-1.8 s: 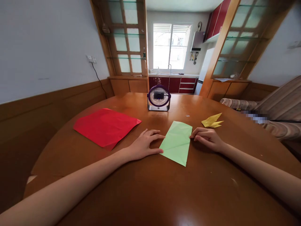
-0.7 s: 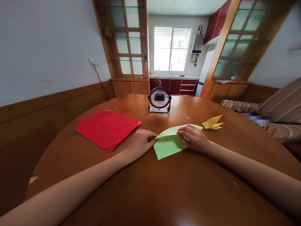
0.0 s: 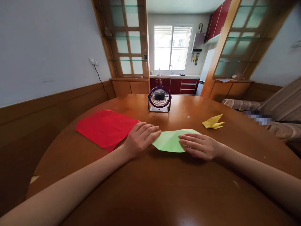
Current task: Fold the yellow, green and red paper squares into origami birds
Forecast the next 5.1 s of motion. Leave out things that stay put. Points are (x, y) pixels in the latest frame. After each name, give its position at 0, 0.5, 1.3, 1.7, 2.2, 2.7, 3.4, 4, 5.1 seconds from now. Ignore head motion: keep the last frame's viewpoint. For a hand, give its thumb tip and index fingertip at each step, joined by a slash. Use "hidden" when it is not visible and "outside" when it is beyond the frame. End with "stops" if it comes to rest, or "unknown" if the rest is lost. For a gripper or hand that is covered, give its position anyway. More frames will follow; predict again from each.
green paper sheet: (173, 141) (172, 140) (175, 148) (168, 154) (167, 155) (167, 150) (173, 147) (175, 153) (171, 159)
left hand: (155, 139)/(160, 135) (147, 134)/(156, 132) (164, 148)/(163, 143) (163, 152)/(165, 138) (160, 150)/(166, 139) (162, 139)/(162, 134) (161, 135)/(164, 132) (165, 142)/(166, 138) (162, 141)/(164, 140)
right hand: (189, 152)/(183, 149) (184, 151)/(180, 152) (183, 146)/(175, 144) (181, 148)/(172, 142) (182, 131)/(182, 122) (178, 129)/(182, 116) (183, 133)/(180, 130) (179, 131)/(184, 131) (180, 144)/(170, 141)

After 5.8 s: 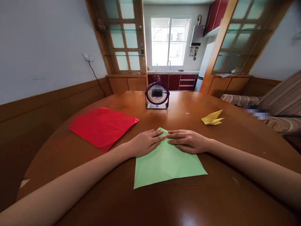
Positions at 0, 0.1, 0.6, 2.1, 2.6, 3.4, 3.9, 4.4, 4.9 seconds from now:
left hand: (160, 143)/(168, 138) (161, 143)/(167, 138) (161, 143)/(166, 138) (164, 145)/(164, 134) (164, 145)/(164, 132) (161, 145)/(167, 137) (161, 145)/(166, 138) (162, 144)/(166, 138) (166, 147)/(165, 138)

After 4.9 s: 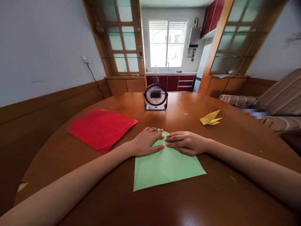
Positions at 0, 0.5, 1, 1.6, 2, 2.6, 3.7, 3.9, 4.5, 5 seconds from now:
left hand: (164, 148)/(164, 139) (164, 145)/(164, 139) (161, 142)/(163, 135) (161, 142)/(165, 133) (161, 142)/(165, 134) (161, 141)/(161, 124) (162, 143)/(169, 137) stops

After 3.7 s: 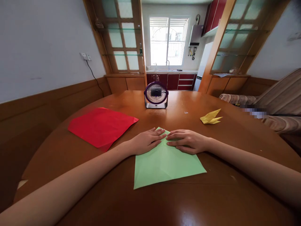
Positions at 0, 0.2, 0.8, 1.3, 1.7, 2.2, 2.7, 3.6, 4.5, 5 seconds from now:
left hand: (162, 141)/(170, 136) (162, 142)/(170, 136) (162, 142)/(170, 135) (162, 142)/(168, 135) (162, 143)/(169, 135) (162, 143)/(168, 135) (162, 143)/(167, 136) (179, 151)/(181, 135) (162, 136)/(166, 128) (162, 137)/(164, 125)
right hand: (179, 148)/(167, 146) (179, 148)/(167, 147) (178, 149)/(166, 147) (178, 149)/(167, 146) (177, 143)/(166, 136) (178, 144)/(167, 137) (192, 147)/(184, 147) (193, 145)/(188, 148) stops

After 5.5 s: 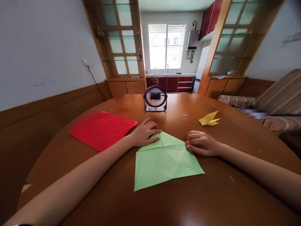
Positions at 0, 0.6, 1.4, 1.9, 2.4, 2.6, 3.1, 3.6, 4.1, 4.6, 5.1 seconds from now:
green paper sheet: (166, 161) (166, 161) (166, 161) (166, 161) (165, 161) (165, 161) (166, 161) (166, 161) (166, 162) (176, 148) (165, 138)
left hand: (160, 139)/(162, 131) (158, 138)/(162, 131) (158, 139)/(164, 132) (158, 137)/(162, 132) (159, 137)/(160, 126) (159, 138)/(161, 131) (159, 139)/(163, 131) (159, 140)/(164, 134) (162, 144)/(166, 135) (159, 140)/(153, 137) (155, 142)/(154, 140)

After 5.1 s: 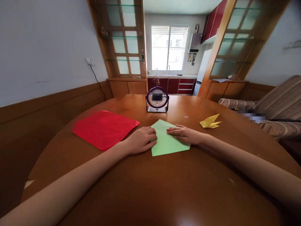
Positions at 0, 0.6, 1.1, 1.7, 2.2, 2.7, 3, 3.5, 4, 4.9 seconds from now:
left hand: (157, 143)/(156, 141) (162, 148)/(162, 136) (163, 150)/(168, 140) (164, 152)/(165, 138) (165, 152)/(165, 138) (165, 153)/(165, 138) (165, 152)/(165, 138) (166, 154)/(166, 138) (166, 156)/(169, 141) (165, 155)/(171, 144)
right hand: (174, 138)/(165, 134) (169, 136)/(169, 139) (170, 137)/(172, 139) (169, 137)/(172, 139) (168, 137)/(172, 139) (168, 137)/(171, 140) (168, 137)/(171, 140) (168, 137)/(171, 140) (169, 137)/(172, 140) (175, 158)/(168, 156)

